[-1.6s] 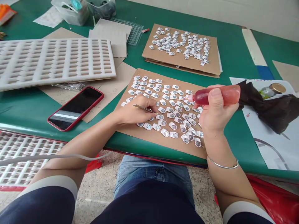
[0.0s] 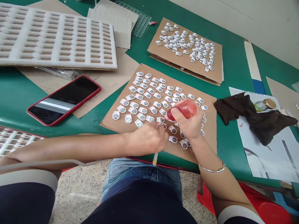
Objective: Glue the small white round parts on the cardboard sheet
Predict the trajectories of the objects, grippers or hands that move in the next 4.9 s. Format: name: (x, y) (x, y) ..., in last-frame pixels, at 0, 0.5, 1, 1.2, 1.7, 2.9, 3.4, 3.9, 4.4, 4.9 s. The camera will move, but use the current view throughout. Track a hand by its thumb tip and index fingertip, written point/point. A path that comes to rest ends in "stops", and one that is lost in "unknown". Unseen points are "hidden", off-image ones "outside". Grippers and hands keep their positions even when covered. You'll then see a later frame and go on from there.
metal tweezers with yellow end: (157, 149) (158, 152) (157, 151) (158, 151) (157, 149) (151, 119) (150, 116) stops
left hand: (161, 134)/(158, 138) (162, 135)/(160, 136) (162, 136)/(160, 138) (162, 135)/(160, 137) (161, 134)/(159, 139) (156, 120)/(159, 124) stops
right hand: (171, 110)/(175, 110) (170, 112)/(174, 110) (170, 111)/(173, 109) (170, 110)/(174, 108) (171, 108)/(175, 108) (170, 114)/(178, 111) (176, 112)/(181, 112) (174, 113)/(180, 111) stops

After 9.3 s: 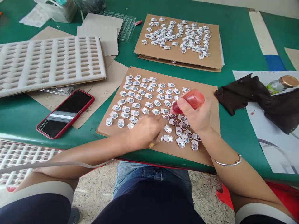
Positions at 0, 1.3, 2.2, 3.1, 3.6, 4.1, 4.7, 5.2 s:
red squeeze bottle of glue: (188, 101) (181, 105) (183, 103) (192, 102) (191, 109) (189, 108) (188, 113) (188, 113)
metal tweezers with yellow end: (157, 133) (161, 146) (160, 144) (153, 125) (153, 128) (153, 128) (153, 128) (152, 124)
right hand: (178, 102)/(181, 100) (170, 105)/(175, 105) (172, 104)/(178, 103) (176, 106)/(183, 103) (180, 108)/(185, 107) (178, 108)/(183, 107) (176, 113)/(182, 111) (176, 113)/(181, 111)

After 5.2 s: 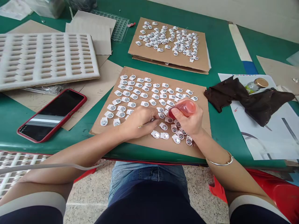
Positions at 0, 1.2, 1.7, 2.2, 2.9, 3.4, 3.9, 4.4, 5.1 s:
red squeeze bottle of glue: (183, 110) (181, 110) (180, 110) (180, 110) (200, 85) (192, 89) (176, 98) stops
metal tweezers with yellow end: (149, 123) (146, 116) (146, 114) (146, 114) (148, 116) (150, 115) (158, 132) (159, 135) (159, 135)
left hand: (158, 120)/(159, 122) (155, 117)/(158, 119) (155, 116)/(157, 118) (155, 117)/(157, 119) (155, 114)/(157, 115) (155, 112)/(157, 115) (159, 121)/(159, 126) stops
right hand: (171, 110)/(176, 108) (170, 111)/(173, 108) (169, 111)/(173, 108) (170, 111)/(174, 107) (198, 78)/(192, 84) (188, 85)/(184, 88) (166, 98)/(170, 97) stops

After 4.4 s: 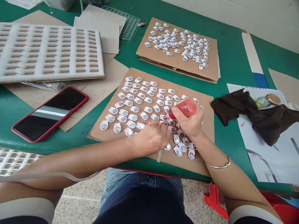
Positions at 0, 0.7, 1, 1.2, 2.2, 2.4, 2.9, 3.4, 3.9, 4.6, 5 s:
metal tweezers with yellow end: (161, 146) (161, 146) (161, 145) (161, 145) (160, 143) (160, 144) (152, 128) (148, 115) stops
left hand: (162, 131)/(163, 137) (162, 131)/(163, 137) (162, 131)/(163, 136) (162, 130)/(163, 136) (161, 130)/(161, 135) (161, 130)/(162, 135) (159, 124)/(162, 126) (159, 119)/(161, 120) stops

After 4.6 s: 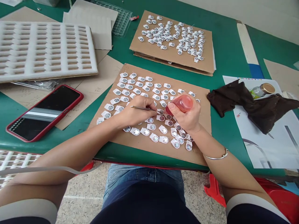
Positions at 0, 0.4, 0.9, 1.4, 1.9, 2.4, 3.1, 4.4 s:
red squeeze bottle of glue: (180, 105) (181, 104) (182, 103) (182, 102) (182, 101) (193, 98) (199, 80) (165, 101)
metal tweezers with yellow end: (144, 108) (144, 108) (144, 109) (144, 109) (143, 109) (144, 110) (133, 111) (144, 142)
left hand: (157, 113)/(157, 114) (155, 113)/(156, 114) (155, 113)/(156, 114) (155, 113)/(156, 114) (156, 113)/(156, 114) (156, 113)/(157, 114) (146, 114)/(146, 115) (147, 126)/(147, 131)
right hand: (168, 105)/(174, 103) (170, 103)/(175, 102) (170, 102)/(176, 102) (171, 102)/(176, 102) (172, 100)/(178, 101) (186, 94)/(185, 97) (198, 70)/(187, 77) (154, 100)/(159, 100)

